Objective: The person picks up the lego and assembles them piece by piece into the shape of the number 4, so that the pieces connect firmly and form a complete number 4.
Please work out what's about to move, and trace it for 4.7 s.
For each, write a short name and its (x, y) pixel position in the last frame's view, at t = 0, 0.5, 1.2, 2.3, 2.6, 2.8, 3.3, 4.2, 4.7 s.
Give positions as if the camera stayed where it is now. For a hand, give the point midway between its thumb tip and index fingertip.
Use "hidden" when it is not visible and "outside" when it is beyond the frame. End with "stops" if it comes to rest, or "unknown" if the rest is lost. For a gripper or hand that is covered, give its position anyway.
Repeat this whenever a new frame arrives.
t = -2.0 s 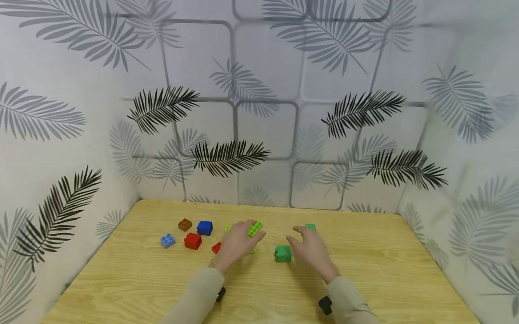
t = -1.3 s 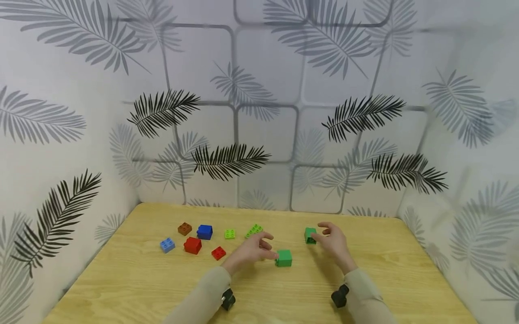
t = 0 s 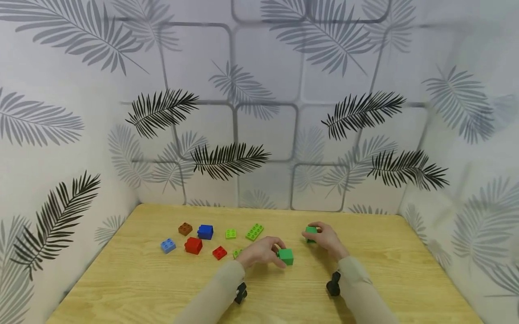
green square lego brick: (285, 257) (286, 257) (278, 253) (273, 234) (275, 234) (275, 234) (277, 235) (285, 239) (286, 239)
green square lego brick: (311, 234) (311, 235) (303, 239) (289, 247) (287, 248) (287, 248) (286, 249) stops
left hand: (286, 250) (285, 250) (279, 244) (274, 226) (275, 226) (275, 225) (279, 227) (288, 232) (288, 233)
right hand: (304, 224) (305, 225) (300, 230) (289, 239) (286, 240) stops

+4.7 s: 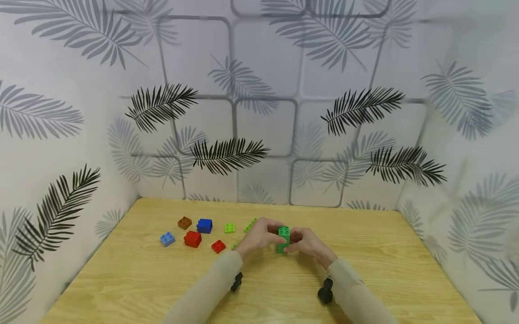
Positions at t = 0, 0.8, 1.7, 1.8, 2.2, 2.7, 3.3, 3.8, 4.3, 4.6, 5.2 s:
long lime green lego plate: (251, 225) (251, 225) hidden hidden hidden (254, 228) (256, 228) (258, 230) (259, 226) (261, 220) (266, 220)
left hand: (287, 228) (287, 231) (275, 223) (272, 222) (262, 218) (257, 219) (258, 226) (258, 228) (259, 222) (261, 215) (268, 216)
right hand: (283, 237) (283, 237) (282, 231) (282, 229) stops

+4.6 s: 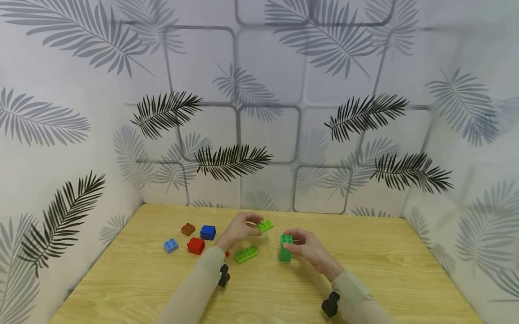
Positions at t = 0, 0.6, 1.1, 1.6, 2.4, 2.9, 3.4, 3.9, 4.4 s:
long lime green lego plate: (264, 226) (269, 226) (275, 231) (278, 235) stops
left hand: (264, 221) (271, 222) (276, 224) (281, 227) (286, 230) stops

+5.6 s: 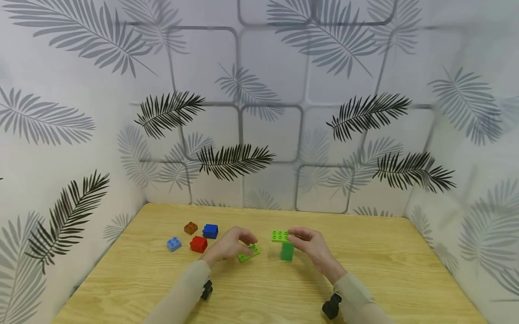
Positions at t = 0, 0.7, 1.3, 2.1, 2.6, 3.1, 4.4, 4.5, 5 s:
long lime green lego plate: (248, 253) (250, 252) (251, 252) (256, 235) (256, 228) (259, 227) (272, 232) stops
left hand: (257, 241) (254, 247) (253, 247) (261, 228) (263, 223) (269, 222) (280, 226) stops

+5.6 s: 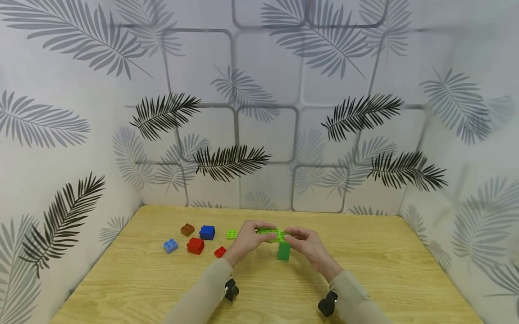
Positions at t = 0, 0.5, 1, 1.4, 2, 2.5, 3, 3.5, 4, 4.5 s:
small flat red lego plate: (220, 252) (220, 252) (220, 252) (220, 252) (220, 252) (223, 253) (224, 253) (225, 253) (228, 247) (236, 241)
left hand: (277, 225) (275, 226) (257, 225) (244, 234) (231, 243) (229, 249) (231, 250) (231, 250) (237, 243) (245, 236)

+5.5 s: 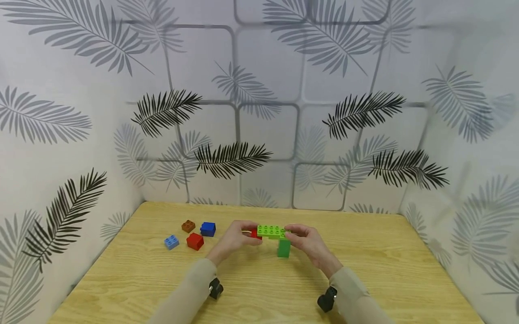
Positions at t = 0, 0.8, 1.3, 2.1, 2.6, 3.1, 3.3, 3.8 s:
left hand: (264, 228) (269, 226) (269, 224) (269, 223) (268, 222) (261, 218) (254, 218) (243, 219)

